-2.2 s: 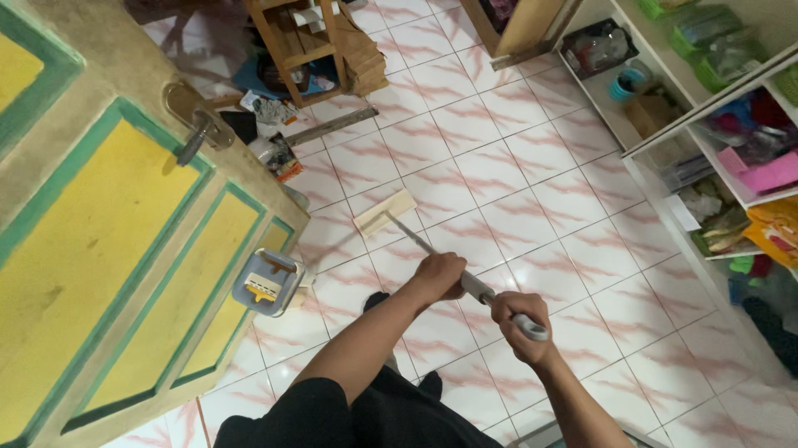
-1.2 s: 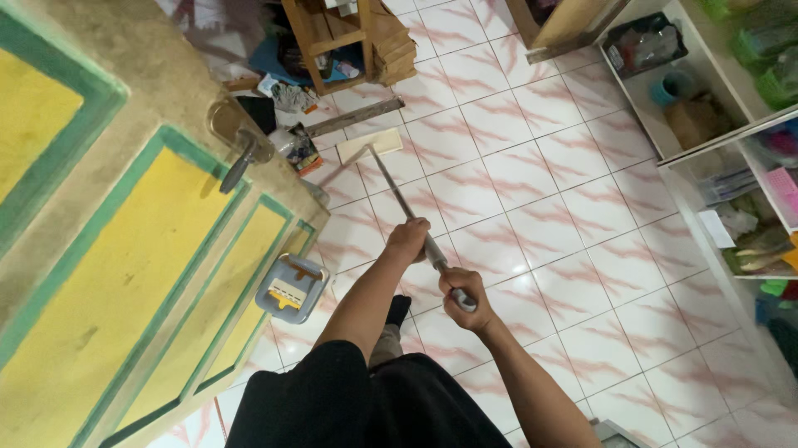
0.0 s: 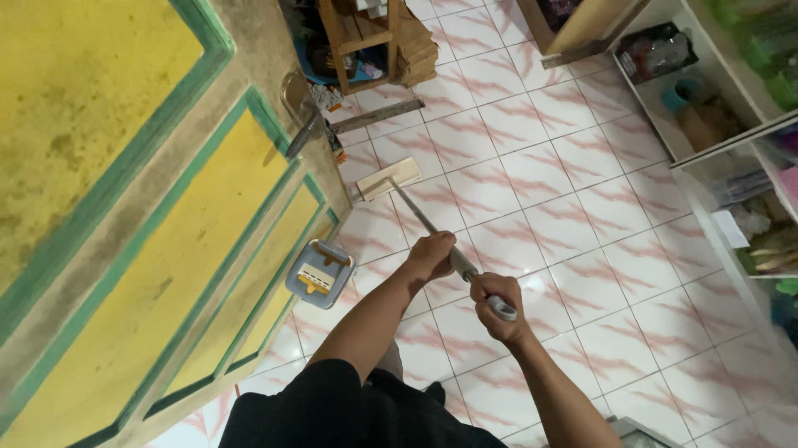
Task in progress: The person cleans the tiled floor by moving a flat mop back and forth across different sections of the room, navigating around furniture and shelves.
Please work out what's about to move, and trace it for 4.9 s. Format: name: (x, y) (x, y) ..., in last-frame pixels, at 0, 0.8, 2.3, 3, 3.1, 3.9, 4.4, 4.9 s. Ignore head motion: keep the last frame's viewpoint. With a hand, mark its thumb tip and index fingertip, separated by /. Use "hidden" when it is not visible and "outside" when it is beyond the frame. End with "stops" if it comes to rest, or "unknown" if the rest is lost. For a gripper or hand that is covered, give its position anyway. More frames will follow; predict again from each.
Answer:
flat mop with grey handle and cream head: (421, 218) (344, 160) (311, 179) (299, 191) (292, 196) (336, 192) (243, 218) (141, 232)
left hand: (452, 256)/(449, 251) (365, 215)/(371, 195) (296, 195)/(309, 187) (228, 232)/(220, 251) (207, 242)/(204, 259) (267, 228)/(252, 232) (144, 248)/(119, 252) outside
right hand: (483, 308)/(490, 304) (358, 247)/(362, 241) (277, 212)/(284, 214) (269, 227)/(276, 215) (261, 236)/(266, 222) (309, 220)/(319, 210) (217, 238)/(231, 234) (114, 253)/(134, 246)

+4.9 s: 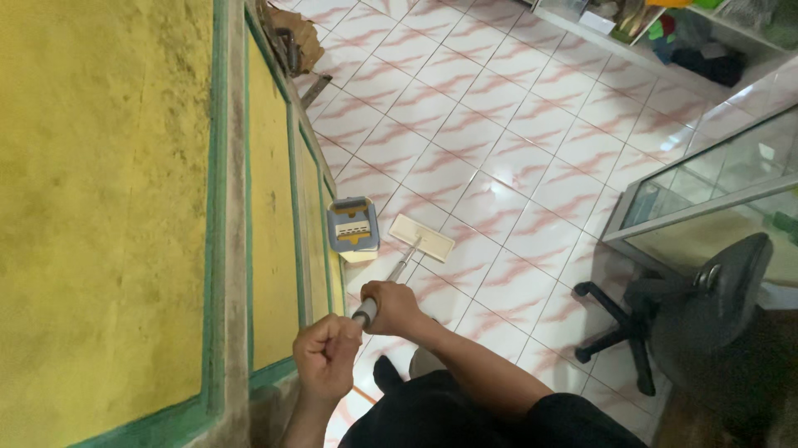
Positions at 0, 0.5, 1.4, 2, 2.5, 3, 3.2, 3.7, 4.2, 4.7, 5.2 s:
flat mop with grey handle and cream head: (398, 270) (471, 188) (525, 67) outside outside outside outside (569, 1) (553, 17) (571, 43) (571, 45)
left hand: (358, 327)/(338, 354) (460, 232)/(440, 251) (531, 105)/(516, 115) (595, 19)/(582, 27) outside outside outside outside/(578, 6) (568, 26)/(552, 33) (605, 52)/(587, 59) (586, 56)/(573, 66)
right hand: (361, 320)/(369, 306) (433, 240)/(440, 228) (493, 133)/(496, 122) (546, 71)/(550, 60) (570, 20)/(573, 11) (576, 5)/outside (569, 13)/(573, 4) (536, 68)/(541, 64) (519, 83)/(522, 76) (535, 114)/(538, 108) (533, 110)/(535, 101)

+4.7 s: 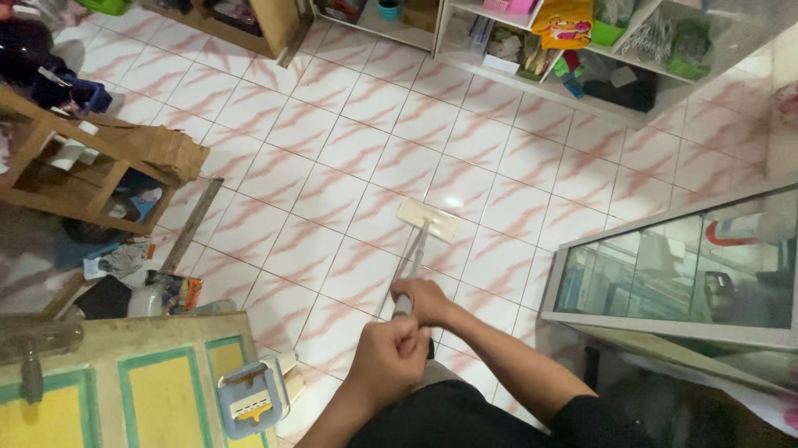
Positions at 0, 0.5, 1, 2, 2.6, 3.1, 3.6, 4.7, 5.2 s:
flat mop with grey handle and cream head: (416, 259) (429, 236) (401, 257) (469, 198) (637, 104) (749, 66) (781, 87) (786, 125) outside
left hand: (423, 334)/(397, 353) (425, 294)/(409, 310) (397, 319)/(378, 333) (513, 250)/(486, 260) (636, 102)/(605, 96) (720, 49)/(703, 34) (753, 47)/(743, 36) (689, 172)/(704, 181) (781, 193)/(797, 202)
right hand: (396, 319)/(404, 304) (409, 286)/(413, 269) (387, 300)/(390, 287) (449, 239)/(458, 216) (569, 152)/(580, 142) (664, 117)/(676, 113) (686, 133)/(694, 128) (748, 84)/(743, 81) outside

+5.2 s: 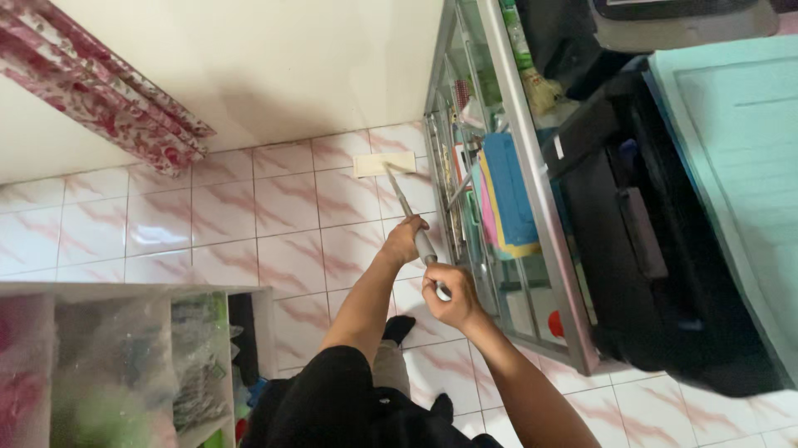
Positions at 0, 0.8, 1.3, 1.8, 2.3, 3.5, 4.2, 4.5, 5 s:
flat mop with grey handle and cream head: (405, 205) (415, 215) (451, 309) (424, 210) (411, 173) (427, 302) (392, 169) (406, 188) (442, 307)
left hand: (423, 241)/(426, 228) (439, 263)/(436, 235) (486, 344)/(479, 320) (448, 248)/(448, 231) (431, 213)/(432, 196) (453, 338)/(456, 310) (407, 211)/(412, 193) (428, 228)/(430, 212) (475, 339)/(480, 317)
right hand: (428, 284)/(432, 289) (441, 306)/(447, 304) (525, 437)/(532, 434) (456, 298)/(460, 299) (436, 249)/(440, 248) (495, 413)/(502, 413) (400, 243)/(408, 243) (428, 264)/(433, 264) (535, 419)/(538, 420)

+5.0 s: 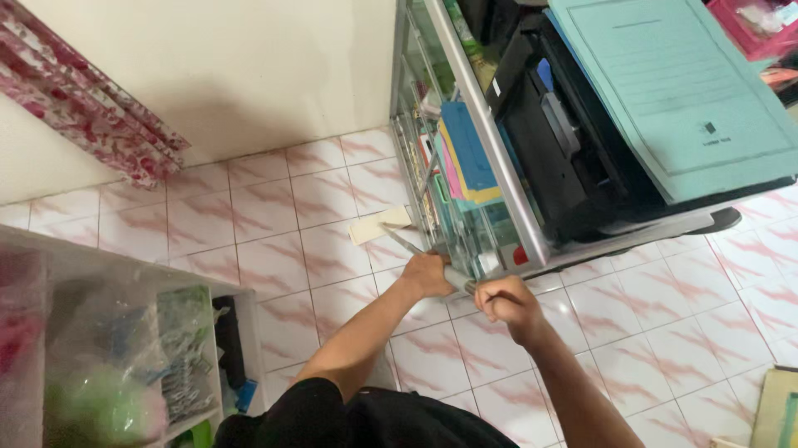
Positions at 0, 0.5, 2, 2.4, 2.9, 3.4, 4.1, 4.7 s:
flat mop with grey handle and cream head: (413, 249) (397, 259) (400, 289) (358, 207) (338, 166) (339, 222) (320, 282) (293, 187)
left hand: (446, 285)/(450, 268) (413, 293)/(421, 274) (433, 323)/(435, 310) (383, 244)/(386, 235) (360, 204)/(363, 196) (375, 260)/(373, 249) (357, 312)/(359, 299) (325, 227)/(329, 216)
right hand: (495, 311)/(499, 314) (430, 347)/(438, 347) (478, 393)/(482, 387) (396, 277)/(402, 278) (361, 220)/(366, 219) (390, 287)/(394, 288) (354, 369)/(360, 367) (310, 244)/(315, 243)

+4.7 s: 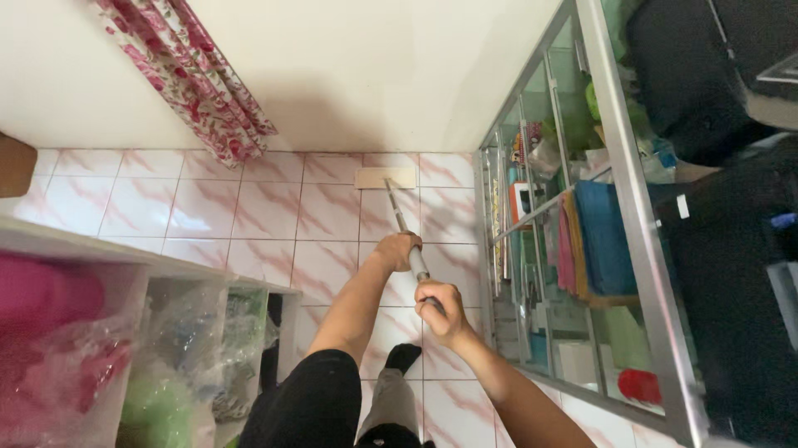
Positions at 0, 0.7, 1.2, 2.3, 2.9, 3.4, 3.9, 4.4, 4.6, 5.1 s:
flat mop with grey handle and cream head: (400, 221) (404, 221) (404, 364) (394, 411) (387, 242) (384, 205) (380, 292) (369, 422) (366, 408) (342, 296)
left hand: (413, 260)/(419, 249) (417, 269)/(420, 254) (422, 394)/(431, 365) (415, 429)/(419, 411) (401, 277)/(406, 267) (394, 248)/(400, 235) (404, 328)/(407, 308) (395, 434)/(409, 402) (397, 417)/(409, 392) (373, 330)/(380, 306)
right hand: (422, 306)/(426, 305) (428, 307)/(432, 305) outside outside (392, 337)/(401, 333) (386, 283)/(395, 281) (402, 406)/(411, 401) outside outside (369, 407)/(375, 407)

